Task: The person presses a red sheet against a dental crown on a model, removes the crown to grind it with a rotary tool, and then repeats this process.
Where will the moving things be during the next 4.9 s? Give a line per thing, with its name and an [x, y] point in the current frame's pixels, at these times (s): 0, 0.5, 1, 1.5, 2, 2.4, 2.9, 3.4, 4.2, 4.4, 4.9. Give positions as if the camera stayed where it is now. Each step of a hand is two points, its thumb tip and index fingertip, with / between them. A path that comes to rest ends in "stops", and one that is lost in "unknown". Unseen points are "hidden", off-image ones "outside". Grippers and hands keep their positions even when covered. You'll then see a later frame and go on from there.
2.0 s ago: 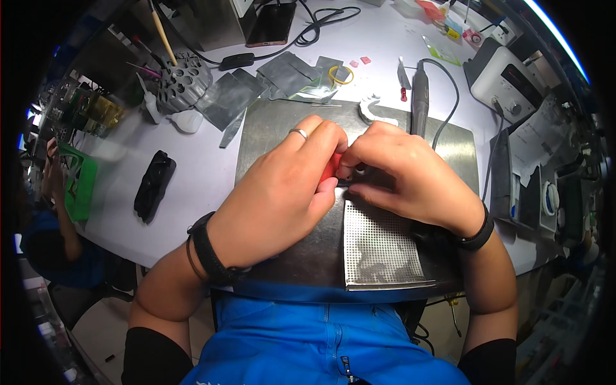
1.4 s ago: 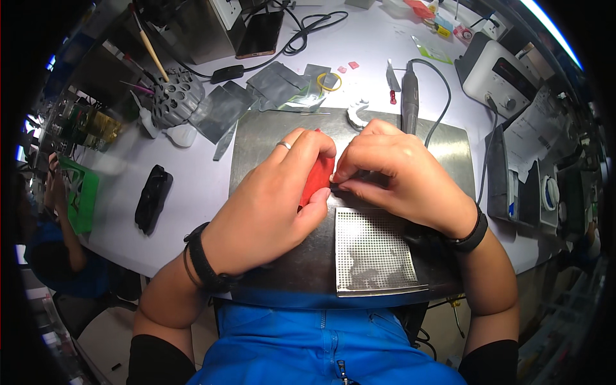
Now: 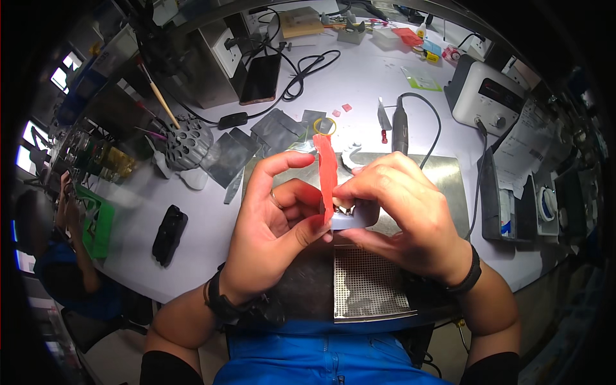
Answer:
red articulating paper sheet: [327, 175] [329, 177] [329, 178] [324, 176] [367, 190] [373, 195] [407, 144] [361, 135] stops
blue-grey dental arch model: [352, 216] [352, 219] [354, 219] [352, 215] [329, 208] [337, 218] [292, 186] [314, 204] [303, 182] stops
ivory dental crown: [344, 203] [343, 207] [345, 207] [343, 205] hidden hidden hidden [358, 201] [326, 249] [331, 240] [341, 221]
grey rotary handpiece: [400, 130] [400, 130] [400, 130] [400, 130] [400, 130] [400, 130] [400, 130] [400, 130] [399, 141] [398, 134] [462, 172]
left hand: [329, 220]/[305, 155] [329, 221]/[310, 161] [330, 223]/[310, 167] [326, 222]/[304, 166] [324, 220]/[319, 184] [338, 244]/[339, 194] [307, 208]/[291, 164] [312, 221]/[309, 197] [322, 260]/[306, 234] outside [335, 231]/[323, 212]
right hand: [349, 233]/[345, 195] [352, 232]/[347, 199] [350, 230]/[349, 198] [347, 232]/[347, 194] [353, 218]/[352, 197] [351, 225]/[345, 215] [403, 172]/[417, 173] [362, 204]/[359, 188] [386, 169]/[416, 172] [398, 157]/[417, 172] [466, 169]/[440, 158]

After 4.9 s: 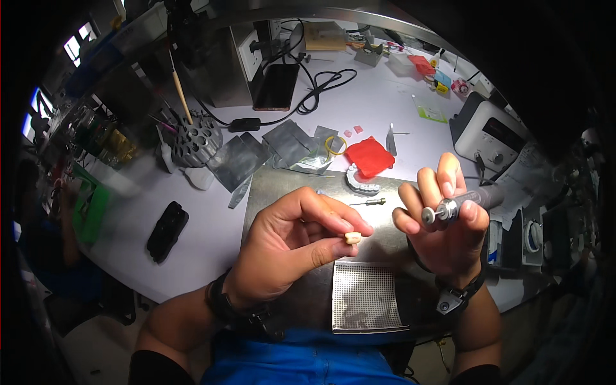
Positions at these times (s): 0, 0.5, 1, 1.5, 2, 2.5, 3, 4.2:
ivory dental crown: [353, 238] [359, 249] [358, 256] [359, 258] stops
grey rotary handpiece: [464, 204] [439, 215] [432, 216] stops
left hand: [346, 247]/[338, 228] [352, 256]/[343, 237] [351, 266]/[340, 245] [353, 268]/[341, 246] [355, 270]/[340, 248] stops
right hand: [469, 203]/[446, 189] [419, 234]/[403, 219] [415, 230]/[399, 224] [413, 232]/[398, 225] [413, 235]/[398, 227] [412, 236]/[397, 227] [408, 239]/[396, 228] [412, 236]/[399, 227]

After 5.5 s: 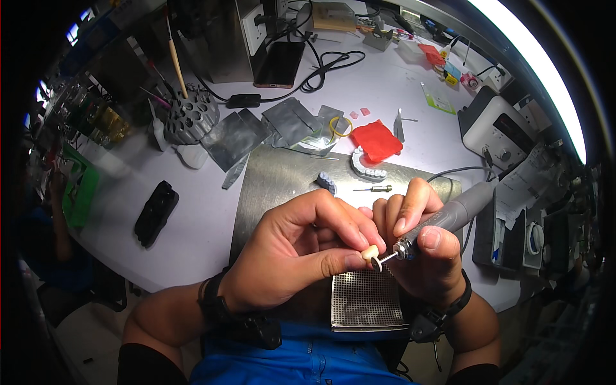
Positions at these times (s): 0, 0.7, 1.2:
ivory dental crown: [370, 253] [368, 253] [360, 242]
grey rotary handpiece: [448, 217] [452, 210] [461, 207]
left hand: [362, 266]/[349, 239] [358, 266]/[348, 241] [344, 240]/[351, 221]
right hand: [424, 235]/[409, 222] [435, 223]/[416, 216] [446, 215]/[422, 215]

